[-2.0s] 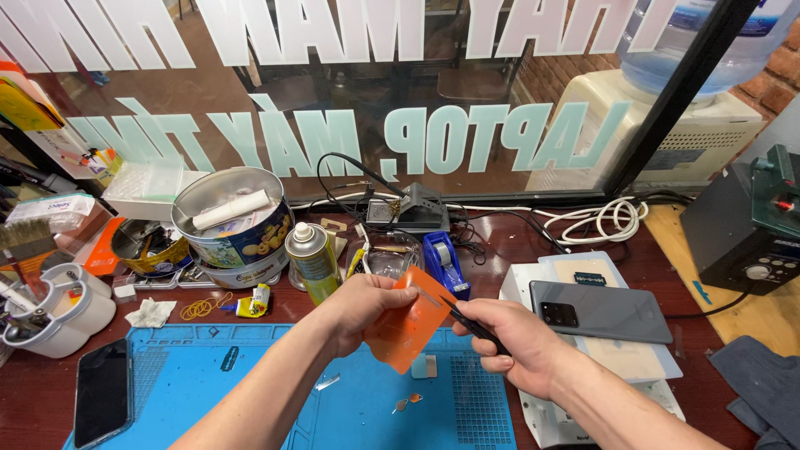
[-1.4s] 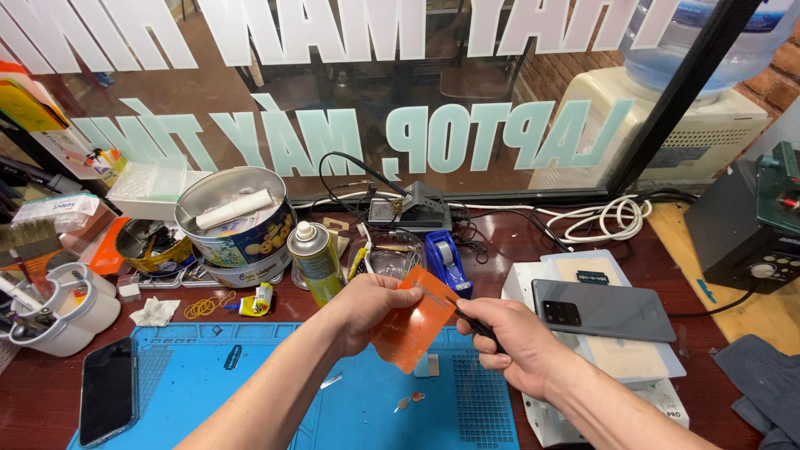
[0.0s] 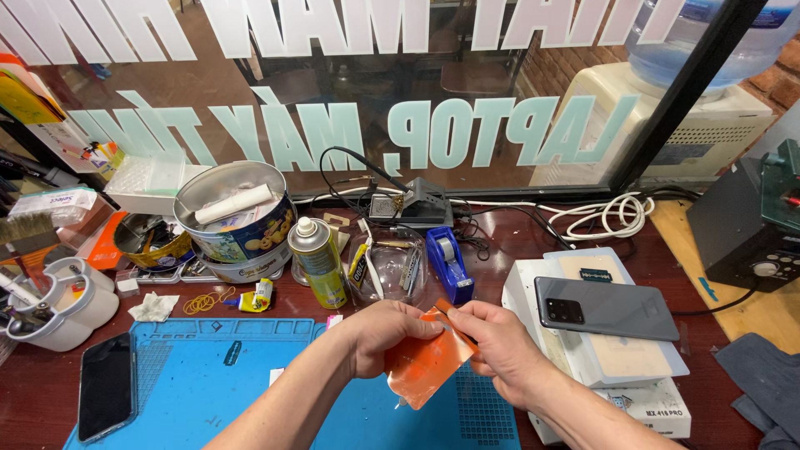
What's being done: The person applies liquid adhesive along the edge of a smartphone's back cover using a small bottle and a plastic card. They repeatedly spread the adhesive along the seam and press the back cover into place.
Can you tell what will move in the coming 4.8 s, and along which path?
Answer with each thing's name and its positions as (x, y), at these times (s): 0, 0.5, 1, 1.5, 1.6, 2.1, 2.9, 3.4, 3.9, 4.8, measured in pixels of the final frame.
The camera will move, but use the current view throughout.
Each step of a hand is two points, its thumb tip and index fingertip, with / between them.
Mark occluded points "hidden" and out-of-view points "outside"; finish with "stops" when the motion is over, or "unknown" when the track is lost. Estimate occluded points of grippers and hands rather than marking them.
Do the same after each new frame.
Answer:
orange plastic sheet: (428, 359) (382, 363) stops
black thread snips: (465, 335) (453, 340) (463, 394) stops
thin orange plastic strip: (442, 306) (446, 329) (426, 299) (589, 257) (638, 262) (664, 314) (715, 272) (683, 281) (676, 280) (664, 282)
gray Samsung smartphone: (606, 309) (606, 309) (606, 309) (606, 309) (606, 309) (652, 333) (682, 318) (681, 318) (681, 317) (692, 320)
dark razor blade: (595, 275) (595, 275) (595, 275) (595, 275) (595, 275) (595, 275) (595, 275) (595, 275) (595, 275) (612, 275)
left hand: (439, 326)/(442, 334) (375, 346)/(377, 332) (416, 292)/(414, 293) (486, 258)/(482, 279) (521, 280)/(506, 293) (593, 319)/(570, 316) (624, 285)/(589, 290) (625, 286)/(594, 293) (625, 286)/(594, 292) (655, 284)/(621, 274)
right hand: (454, 310)/(453, 326) (451, 330)/(446, 347) (432, 303)/(427, 315) (596, 263)/(587, 271) (646, 273)/(641, 277) (681, 318)/(672, 328) (711, 272)/(691, 264) (680, 282)/(670, 278) (676, 280)/(666, 279) (677, 286)/(672, 283)

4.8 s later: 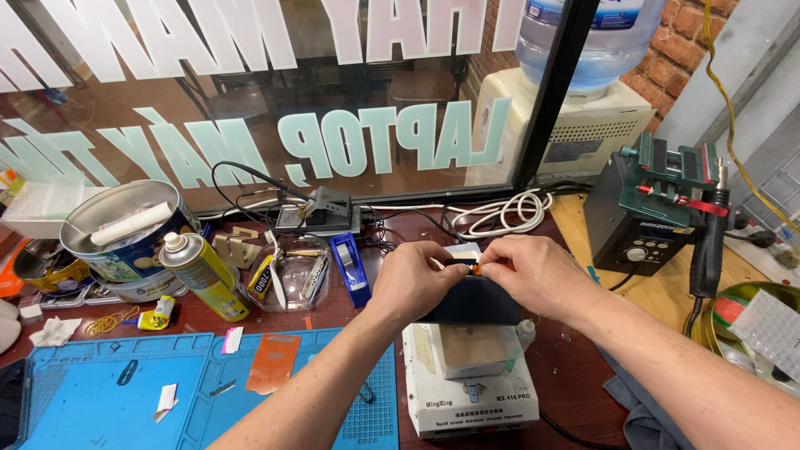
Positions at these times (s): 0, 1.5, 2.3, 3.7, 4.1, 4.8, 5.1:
gray Samsung smartphone: (466, 299) (467, 299) (451, 295) (454, 271) (450, 276) stops
dark razor blade: (459, 264) (457, 261) (338, 264) (333, 344) stops
left hand: (463, 269)/(445, 262) (455, 268)/(446, 269) (339, 264)/(342, 278) (457, 253)/(453, 248) (454, 258)/(442, 251) stops
right hand: (484, 270)/(488, 267) (475, 270)/(480, 271) (469, 268)/(470, 266) (486, 261)/(478, 265) (477, 267)/(476, 279) stops

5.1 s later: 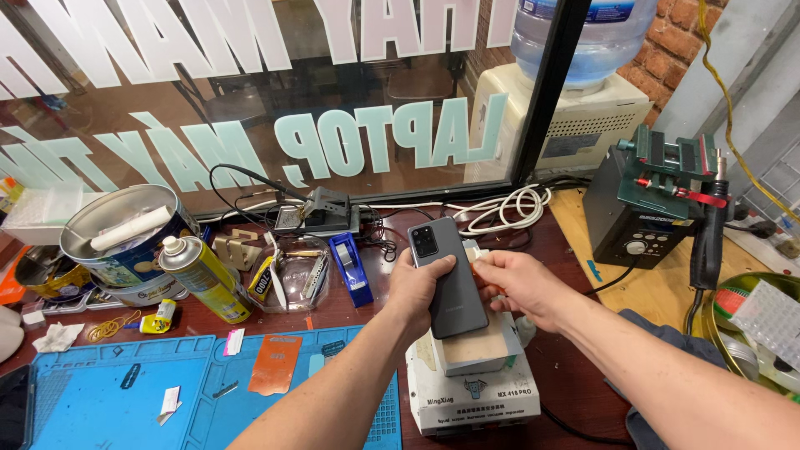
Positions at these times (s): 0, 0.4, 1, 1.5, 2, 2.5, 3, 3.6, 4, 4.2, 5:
gray Samsung smartphone: (448, 278) (449, 278) (449, 279) (449, 257) (445, 258) (446, 260) (448, 260) (445, 259) stops
small translucent squeeze bottle: (525, 330) (525, 330) (525, 330) (525, 330) (525, 330) (525, 330) (525, 330) (525, 330) (525, 330) (525, 330) (512, 244)
left hand: (451, 259)/(439, 250) (452, 262)/(441, 250) (453, 261)/(440, 251) (448, 252)/(439, 242) (457, 257)/(438, 246) (458, 260)/(439, 248) (457, 259)/(438, 247) (455, 257)/(438, 246) (453, 257)/(437, 249) (451, 255)/(438, 250) (446, 237)/(440, 252)
right hand: (476, 266)/(469, 278) (475, 270)/(475, 282) (476, 275)/(477, 286) (477, 253)/(471, 263) (473, 252)/(471, 261) (473, 254)/(472, 263) (474, 256)/(473, 266) (472, 257)/(474, 267) (536, 231)/(532, 232) (562, 317)/(550, 300) (510, 262)/(516, 231)

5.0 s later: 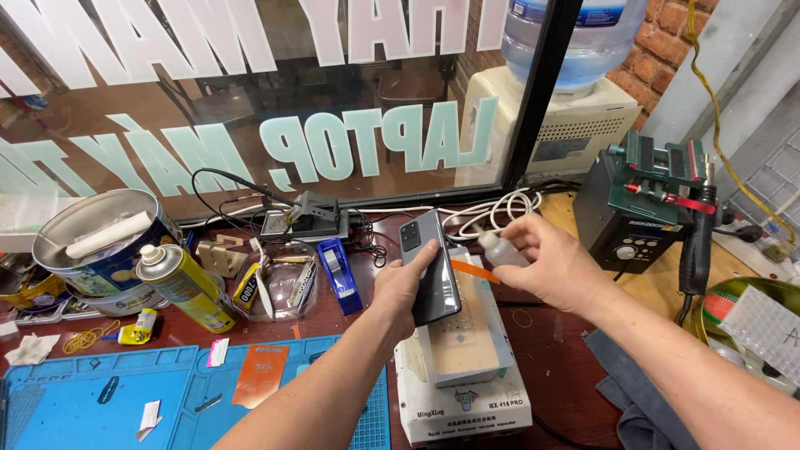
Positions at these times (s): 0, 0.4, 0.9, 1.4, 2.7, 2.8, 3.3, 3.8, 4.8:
thin orange plastic strip: (474, 271) (474, 271) (474, 271) (474, 271) (474, 271) (474, 271) (474, 271) (459, 284) (461, 289)
small translucent squeeze bottle: (504, 252) (502, 259) (503, 260) (503, 260) (537, 276) stops
right hand: (502, 271)/(508, 239) (498, 273)/(493, 245) (500, 274)/(493, 247) (500, 275)/(494, 248) (535, 284)/(538, 265) (536, 281)/(538, 265) (514, 246)/(510, 238) (459, 267)/(458, 276) (463, 272)/(461, 285)

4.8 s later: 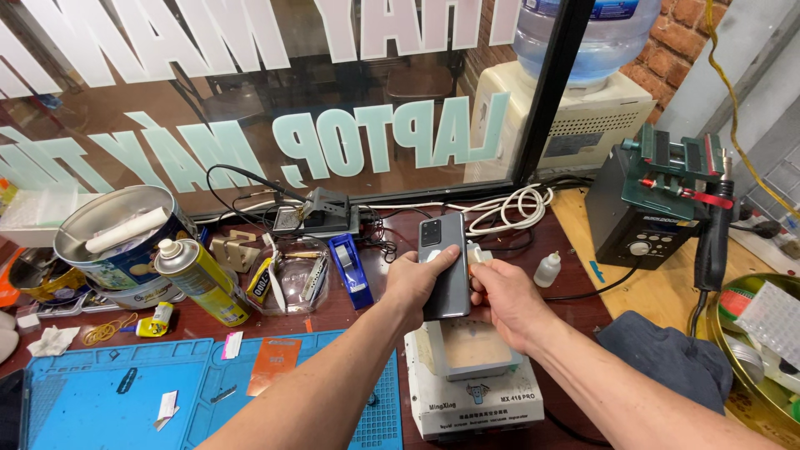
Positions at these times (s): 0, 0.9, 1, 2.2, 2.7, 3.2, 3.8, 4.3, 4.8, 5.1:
thin orange plastic strip: (474, 283) (473, 283) (473, 283) (476, 296) (482, 286) (495, 244) stops
left hand: (456, 246)/(444, 259) (457, 247)/(443, 260) (457, 247)/(443, 260) (456, 249)/(444, 262) (450, 247)/(439, 257) (433, 249)/(433, 244) (456, 249)/(446, 254) (452, 234)/(423, 251) (461, 230)/(418, 245) (459, 229)/(421, 244)
right hand: (475, 266)/(473, 279) (469, 264)/(471, 276) (469, 265)/(472, 278) (472, 280)/(476, 296) (478, 269)/(473, 282) (487, 255)/(482, 276) (480, 289)/(481, 295) (474, 294)/(480, 295) (520, 264)/(512, 271) (557, 284)/(573, 264)

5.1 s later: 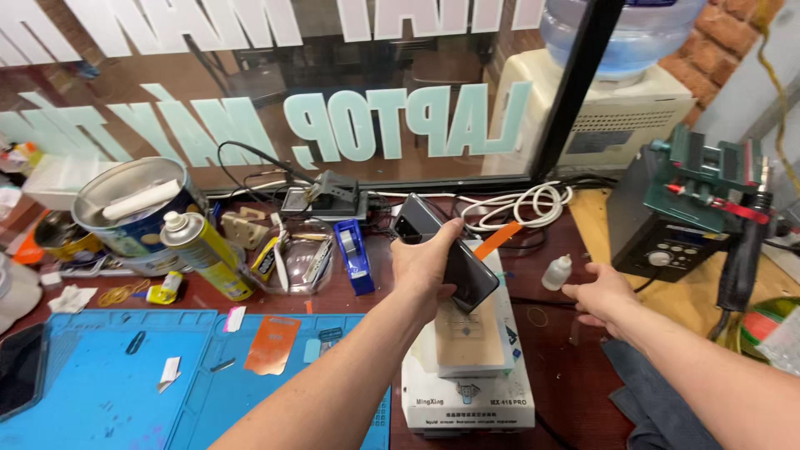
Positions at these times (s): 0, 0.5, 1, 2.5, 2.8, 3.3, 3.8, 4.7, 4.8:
small translucent squeeze bottle: (556, 274) (543, 263) (547, 258) (545, 273) (547, 273) (556, 279) (505, 217) (452, 201) (453, 202)
left hand: (460, 225)/(423, 236) (457, 227)/(426, 239) (461, 223)/(419, 243) (459, 223)/(412, 247) stops
right hand: (565, 288)/(586, 269) (539, 271)/(545, 259) (530, 268)/(532, 252) (529, 277)/(537, 270) (529, 278)/(539, 270) (540, 283)/(547, 280) (494, 222)/(496, 215) (444, 206)/(449, 203) (444, 207)/(450, 204)

